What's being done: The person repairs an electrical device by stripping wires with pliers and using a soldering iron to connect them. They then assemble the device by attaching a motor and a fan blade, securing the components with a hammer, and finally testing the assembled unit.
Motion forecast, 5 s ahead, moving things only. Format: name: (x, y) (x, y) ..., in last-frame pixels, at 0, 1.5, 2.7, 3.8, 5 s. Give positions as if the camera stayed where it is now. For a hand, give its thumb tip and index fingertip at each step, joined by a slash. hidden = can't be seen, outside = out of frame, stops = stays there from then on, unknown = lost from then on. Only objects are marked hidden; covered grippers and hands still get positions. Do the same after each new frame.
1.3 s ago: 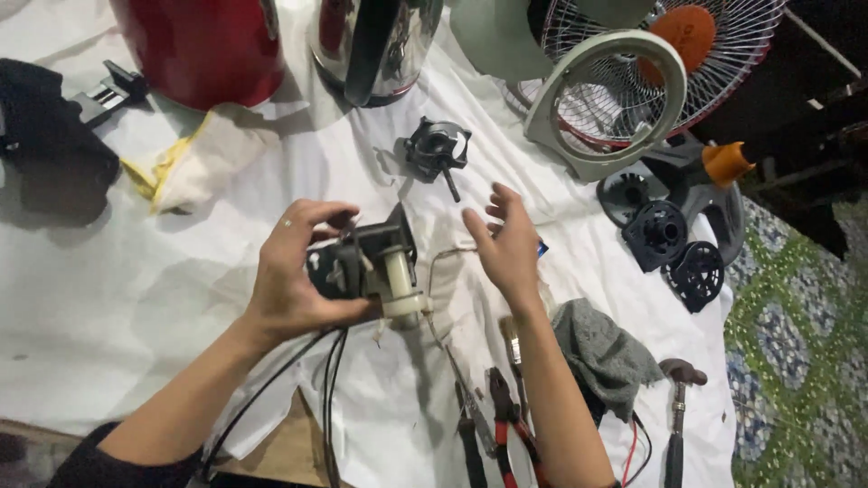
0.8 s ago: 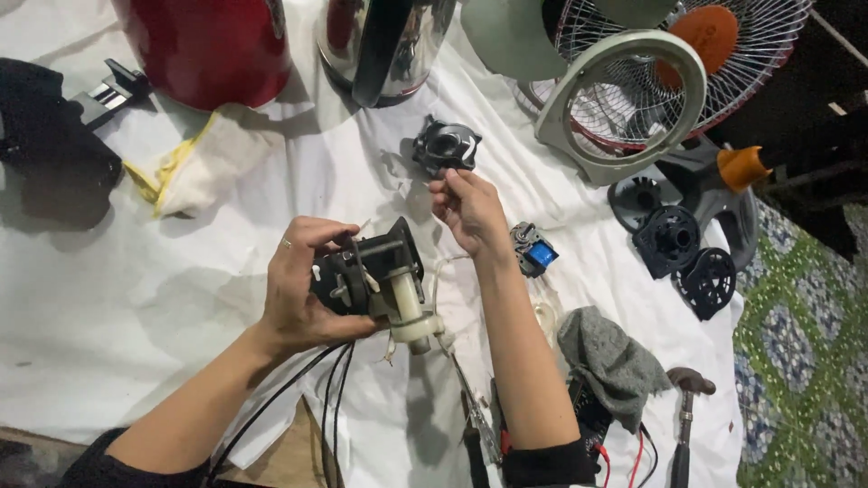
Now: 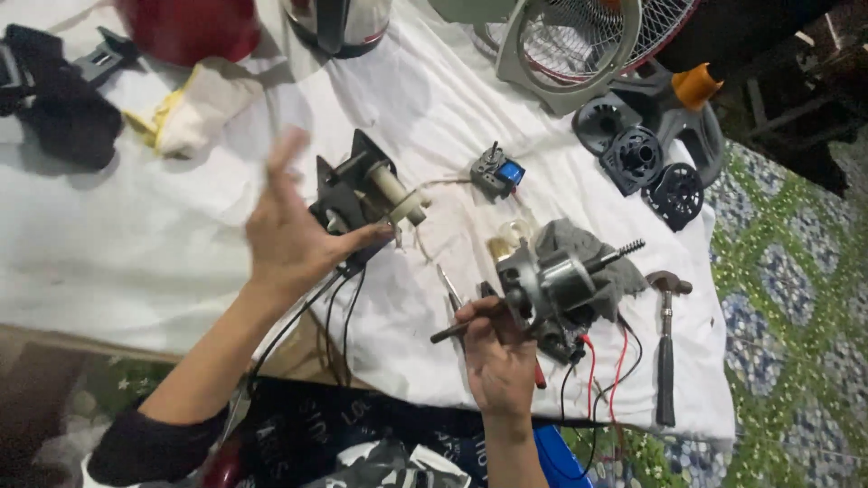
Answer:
black motor unit with bracket and cream plastic sleeve: (361, 198) (364, 213) (371, 230) (339, 232) (329, 277)
metal fan rotor with shaft and end housing: (545, 287) (504, 351) (467, 291) (509, 330) (458, 451)
left hand: (390, 236)/(294, 134) (432, 433)/(444, 407) (413, 174)/(407, 156) (369, 161)/(371, 119) (416, 402)/(405, 422)
right hand: (479, 320)/(480, 309) (473, 391)/(466, 379) (491, 320)/(488, 317) (528, 365)/(505, 362) (484, 475)/(477, 413)

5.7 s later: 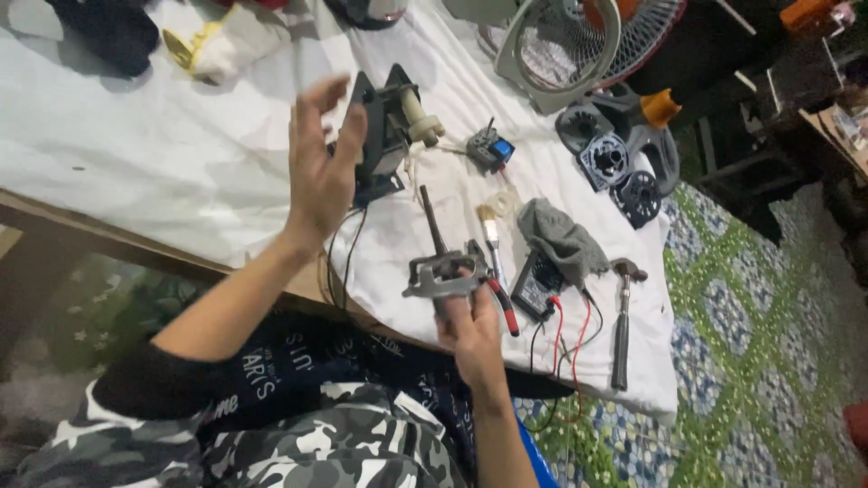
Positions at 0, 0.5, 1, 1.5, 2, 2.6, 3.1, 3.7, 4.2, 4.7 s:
black motor unit with bracket and cream plastic sleeve: (380, 133) (380, 147) (386, 146) (393, 126) (395, 129) (391, 180) (402, 210) (382, 221) (360, 213) (360, 213)
metal fan rotor with shaft and end housing: (445, 275) (460, 238) (460, 208) (460, 194) (458, 201) (484, 273) (528, 277) (374, 104) (304, 78) (301, 105)
left hand: (356, 112)/(349, 80) (416, 75)/(401, 61) (421, 88)/(400, 75) (381, 66)/(376, 86) (384, 71)/(377, 87) (395, 124)/(413, 139) (347, 101)/(399, 164) (272, 120)/(307, 113) (318, 112)/(301, 37) (362, 133)/(349, 95)
right hand: (451, 291)/(448, 275) (464, 254)/(461, 236) (445, 226)/(465, 233) (476, 200)/(464, 213) (472, 208)/(457, 206) (463, 288)/(487, 265) (517, 299)/(545, 270) (405, 117)/(413, 75) (320, 130)/(254, 12) (618, 323)/(640, 320)

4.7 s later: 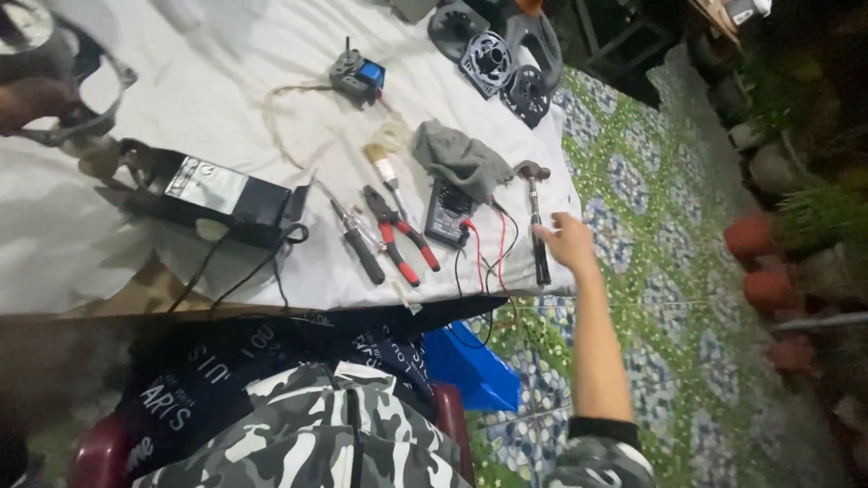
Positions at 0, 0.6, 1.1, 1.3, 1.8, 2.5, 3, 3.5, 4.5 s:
metal fan rotor with shaft and end housing: (47, 68) outside outside outside outside outside outside outside outside
claw hammer with black grip: (536, 221) (564, 94) outside outside outside outside outside (466, 177) (503, 241)
left hand: (164, 89)/(122, 39) (68, 95)/outside (76, 130)/outside (82, 125)/outside (75, 134)/outside (76, 130)/outside (30, 124)/outside outside (56, 106)/outside
right hand: (534, 225)/(554, 216) (554, 122)/(539, 137) (235, 28)/(255, 44) (207, 42)/(249, 65) outside outside (313, 7)/(311, 1) (475, 208)/(465, 198) (503, 274)/(491, 263)

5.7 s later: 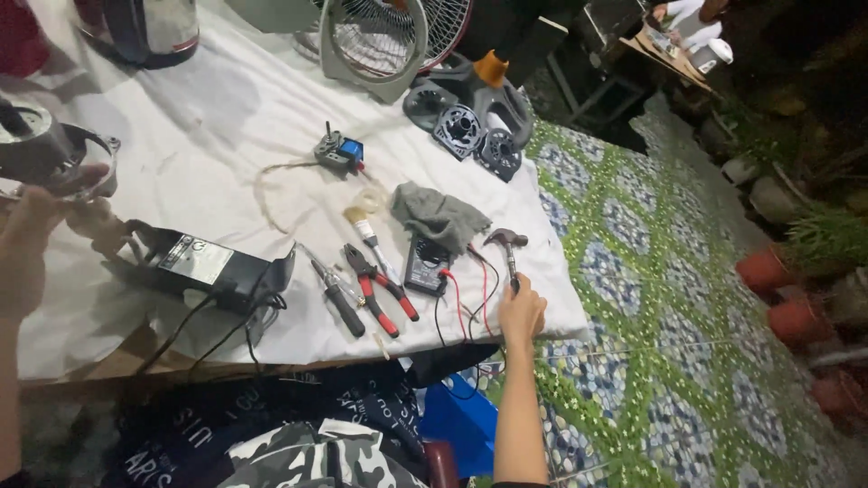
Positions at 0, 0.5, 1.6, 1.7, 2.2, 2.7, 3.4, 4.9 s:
black motor unit with bracket and cream plastic sleeve: (197, 263) (197, 263) (195, 272) (218, 268) (300, 274) (169, 255) (163, 250) (206, 250)
metal fan rotor with shaft and end housing: (43, 146) (14, 147) (148, 160) (207, 161) (399, 186) (349, 185) (284, 232) (113, 138)
claw hammer with black grip: (511, 266) (512, 284) stops
left hand: (34, 189)/(100, 174) (131, 304)/(134, 275) (176, 295)/(141, 232) (194, 294)/(154, 231) (296, 286)/(264, 205) (201, 268)/(130, 178) (197, 255)/(141, 218) (312, 238)/(264, 184)
right hand: (510, 286)/(518, 277) (109, 258)/(173, 110) (127, 224)/(177, 137) (190, 217)/(223, 146) (426, 213)/(399, 171) (384, 191)/(346, 181) (306, 211)/(308, 222) (186, 193)/(186, 88)

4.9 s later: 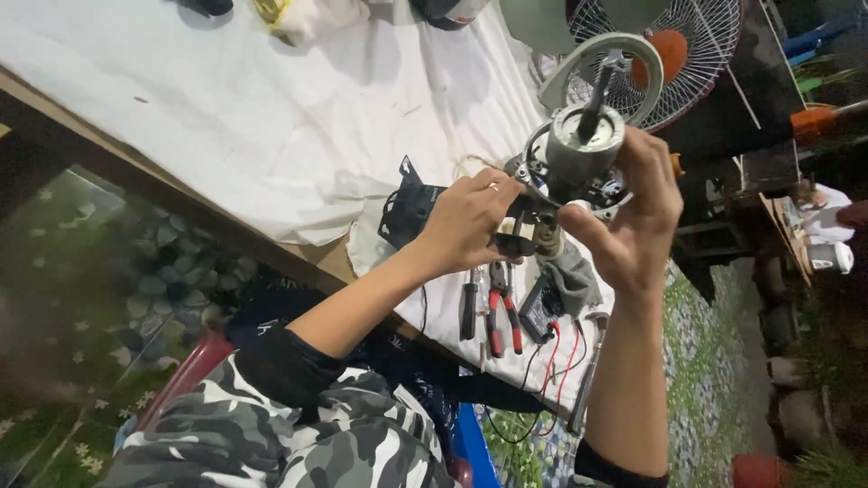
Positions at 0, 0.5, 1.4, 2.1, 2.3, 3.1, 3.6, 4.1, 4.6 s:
black motor unit with bracket and cream plastic sleeve: (441, 214) (425, 216) (484, 225) (499, 221) (495, 220) (470, 210) (493, 233) (528, 257) (513, 254)
metal fan rotor with shaft and end housing: (580, 156) (545, 179) (538, 175) (503, 152) (480, 143) (452, 107) (564, 175) (592, 220) (621, 226)
left hand: (529, 256)/(525, 195) (504, 244)/(512, 197) (554, 248)/(523, 126) (498, 198)/(463, 119) (492, 108)/(466, 82) (441, 43)/(443, 50) (578, 192)/(565, 118) (613, 250)/(596, 208) (643, 264)/(636, 210)
right hand: (567, 209)/(605, 128) (531, 232)/(571, 147) (536, 216)/(559, 152) (532, 231)/(553, 199) (521, 225)/(544, 192) (501, 213)/(525, 191) (554, 244)/(556, 221) (565, 267)/(559, 248) (534, 283)/(546, 266)

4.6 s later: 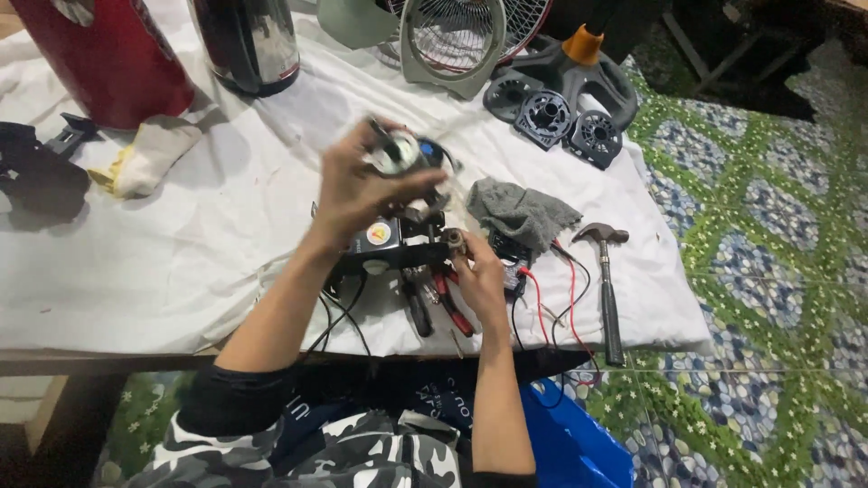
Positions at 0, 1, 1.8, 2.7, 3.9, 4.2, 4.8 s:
black motor unit with bracket and cream plastic sleeve: (382, 244) (383, 248) (341, 252) stops
metal fan rotor with shaft and end housing: (410, 165) (428, 178) (469, 208) (460, 207) (473, 205) stops
claw hammer with black grip: (606, 287) (606, 287) (606, 287) (608, 283) (538, 204) (533, 203) (531, 204)
left hand: (454, 184)/(419, 140) (462, 184)/(435, 155) (490, 233)/(467, 189) (484, 233)/(458, 181) (501, 238)/(462, 208) (500, 239)/(473, 209) (497, 235)/(471, 211)
right hand: (450, 250)/(453, 228) (446, 255)/(445, 237) (507, 291)/(522, 258) (602, 305)/(620, 312) (582, 273)/(576, 221) (575, 273)/(570, 221) (574, 272)/(569, 220)

